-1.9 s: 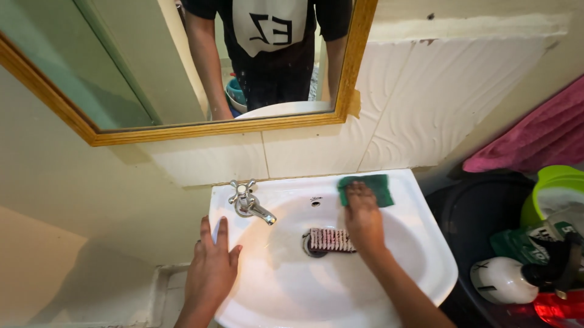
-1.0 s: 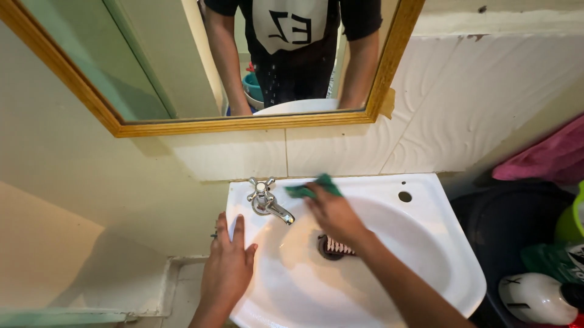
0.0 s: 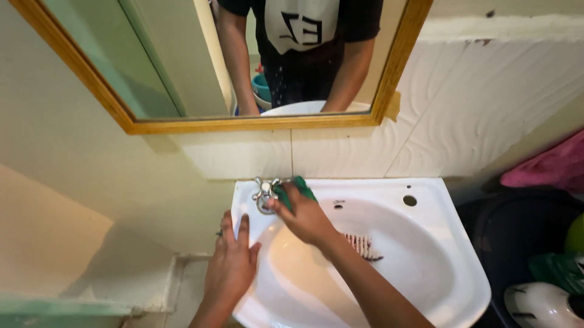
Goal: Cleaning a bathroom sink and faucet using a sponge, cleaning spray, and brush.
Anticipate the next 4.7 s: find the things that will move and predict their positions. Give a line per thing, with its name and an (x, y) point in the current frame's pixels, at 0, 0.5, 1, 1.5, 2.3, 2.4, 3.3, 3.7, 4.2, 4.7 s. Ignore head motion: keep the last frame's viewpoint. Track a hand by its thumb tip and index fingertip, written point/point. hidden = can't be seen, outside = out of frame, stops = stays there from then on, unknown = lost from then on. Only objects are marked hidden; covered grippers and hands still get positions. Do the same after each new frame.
green scouring pad: (296, 192) (299, 191) (298, 191) (300, 191) (295, 195) (304, 195) (309, 195) (311, 196) (307, 196) (309, 206)
right hand: (275, 201)/(284, 186) (272, 215)/(286, 189) (268, 223)/(286, 191) (266, 227)/(289, 195) (294, 253)/(291, 197) (308, 250)/(296, 194) (318, 245)/(300, 192) (318, 244)/(300, 192) (313, 243)/(295, 193) (311, 250)/(302, 200)

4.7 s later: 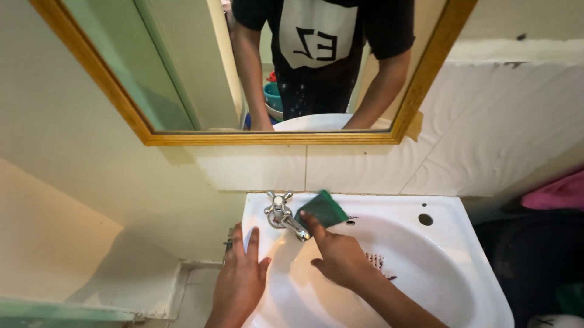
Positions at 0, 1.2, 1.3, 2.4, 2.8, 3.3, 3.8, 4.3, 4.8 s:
green scouring pad: (320, 212) (319, 205) (321, 205) (313, 188) (305, 196) (313, 192) (304, 190) (306, 189) (309, 188)
left hand: (269, 255)/(254, 222) (268, 254)/(253, 220) (268, 254)/(253, 220) (270, 251)/(254, 218) (270, 251)/(254, 219) (268, 254)/(264, 220) stops
right hand: (321, 258)/(314, 206) (319, 239)/(309, 202) (319, 239)/(309, 202) (317, 216)/(305, 204) (313, 219)/(301, 211) (310, 215)/(304, 206) (315, 213)/(305, 206) (311, 209)/(305, 204) (312, 215)/(306, 207)

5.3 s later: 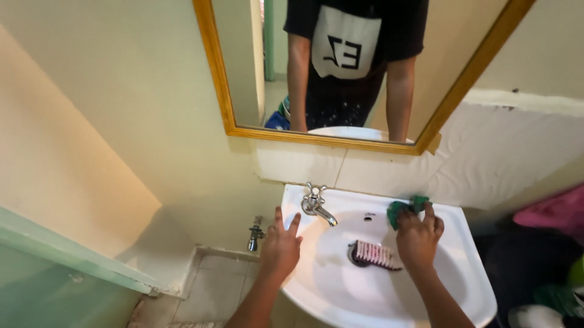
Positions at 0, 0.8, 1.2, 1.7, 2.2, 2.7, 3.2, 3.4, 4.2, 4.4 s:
green scouring pad: (405, 210) (365, 208) (333, 203) (336, 206) (334, 200) (334, 204) (335, 212) (335, 207) (375, 213) (339, 211)
right hand: (400, 226)/(396, 218) (363, 217)/(361, 213) (329, 224)/(325, 217) (334, 222)/(329, 217) (336, 217)/(331, 214) (336, 216)/(330, 212) (337, 218)/(330, 212) (338, 216)/(333, 212) (371, 223)/(364, 215) (349, 222)/(340, 212)

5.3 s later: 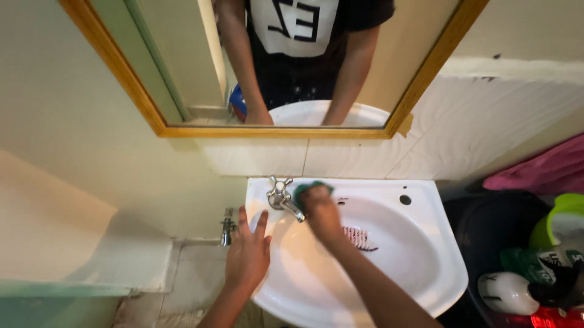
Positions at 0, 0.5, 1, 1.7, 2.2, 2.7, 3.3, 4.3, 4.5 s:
green scouring pad: (308, 190) (309, 190) (307, 190) (276, 251) (293, 225) (283, 228) (279, 219) (288, 221) (278, 228)
maroon scrub brush with white bristles: (355, 239) (355, 239) (355, 239) (333, 227) (418, 233) (368, 220) stops
left hand: (270, 235)/(264, 208) (271, 236)/(265, 207) (271, 236)/(266, 207) (257, 230)/(253, 206) (254, 227)/(243, 206) (253, 227)/(243, 206) stops
right hand: (319, 204)/(311, 193) (313, 209)/(301, 198) (313, 200)/(305, 193) (281, 253)/(275, 249) (305, 225)/(303, 221) (303, 226)/(300, 222) (289, 223)/(285, 223) (300, 225)/(297, 221) (287, 228)/(282, 226)

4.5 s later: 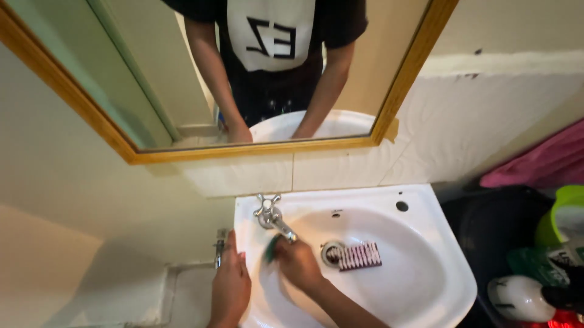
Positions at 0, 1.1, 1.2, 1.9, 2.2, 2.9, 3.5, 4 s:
green scouring pad: (273, 248) (301, 223) (291, 228) (260, 288) (307, 244) (305, 257) (323, 233) (332, 308)
maroon scrub brush with white bristles: (357, 257) (357, 257) (357, 257) (357, 257) (362, 255) (359, 249) (379, 252) (345, 247)
right hand: (282, 247)/(277, 245) (297, 227)/(297, 221) (296, 232)/(295, 228) (268, 289)/(263, 287) (315, 249)/(310, 243) (310, 265)/(305, 265) (321, 243)/(319, 241) (339, 307)/(338, 309)

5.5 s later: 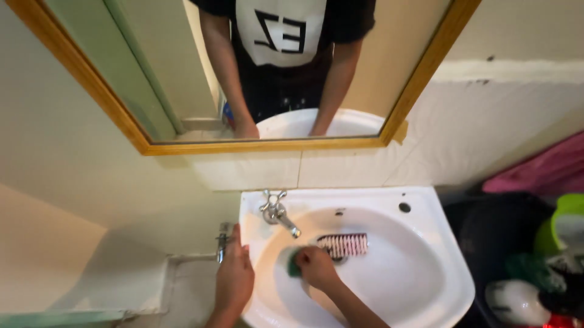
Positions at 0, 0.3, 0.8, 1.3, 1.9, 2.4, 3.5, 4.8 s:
green scouring pad: (295, 263) (378, 266) (376, 298) (381, 296) (401, 300) (287, 248) (271, 261) (270, 253)
maroon scrub brush with white bristles: (345, 244) (379, 234) (338, 261) stops
right hand: (307, 263)/(304, 263) (375, 275)/(372, 273) (373, 303)/(370, 302) (361, 308)/(358, 302) (381, 301)/(381, 303) (287, 248)/(285, 244) (284, 255)/(283, 248) (282, 254)/(279, 246)

